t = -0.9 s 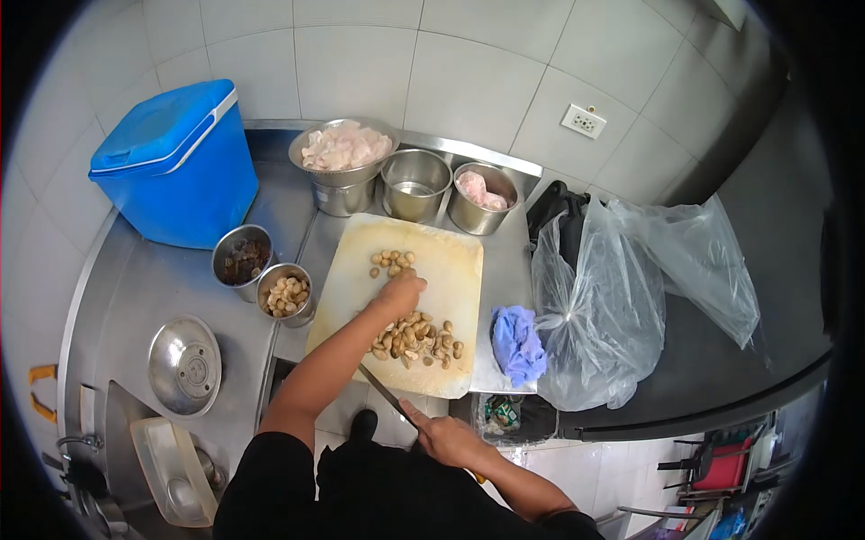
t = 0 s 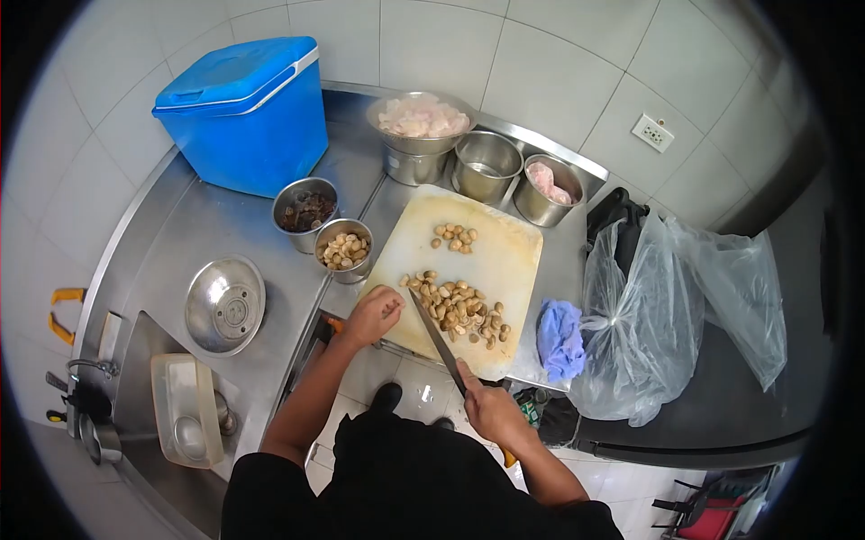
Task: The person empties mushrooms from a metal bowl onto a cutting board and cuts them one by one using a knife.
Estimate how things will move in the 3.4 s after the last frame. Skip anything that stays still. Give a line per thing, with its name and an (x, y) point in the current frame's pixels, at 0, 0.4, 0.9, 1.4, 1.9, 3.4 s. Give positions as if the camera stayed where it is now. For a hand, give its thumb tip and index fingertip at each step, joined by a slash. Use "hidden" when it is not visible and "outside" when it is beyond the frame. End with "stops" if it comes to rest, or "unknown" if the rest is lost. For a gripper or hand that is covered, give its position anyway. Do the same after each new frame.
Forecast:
kitchen knife with yellow handle: (445, 351) (446, 356) (426, 366) (449, 357) (447, 365) (440, 366)
small tan mushroom: hidden hidden (437, 242) (431, 251) (407, 326) (417, 315)
left hand: (401, 309)/(400, 304) (403, 308)/(403, 303) (440, 245)/(435, 236) (428, 259)/(428, 249) (404, 328)/(407, 321) (436, 238)/(439, 224)
right hand: (468, 399)/(465, 358) (469, 407)/(464, 364) (448, 406)/(440, 366) (467, 399)/(466, 359) (469, 409)/(464, 368) (463, 413)/(457, 372)

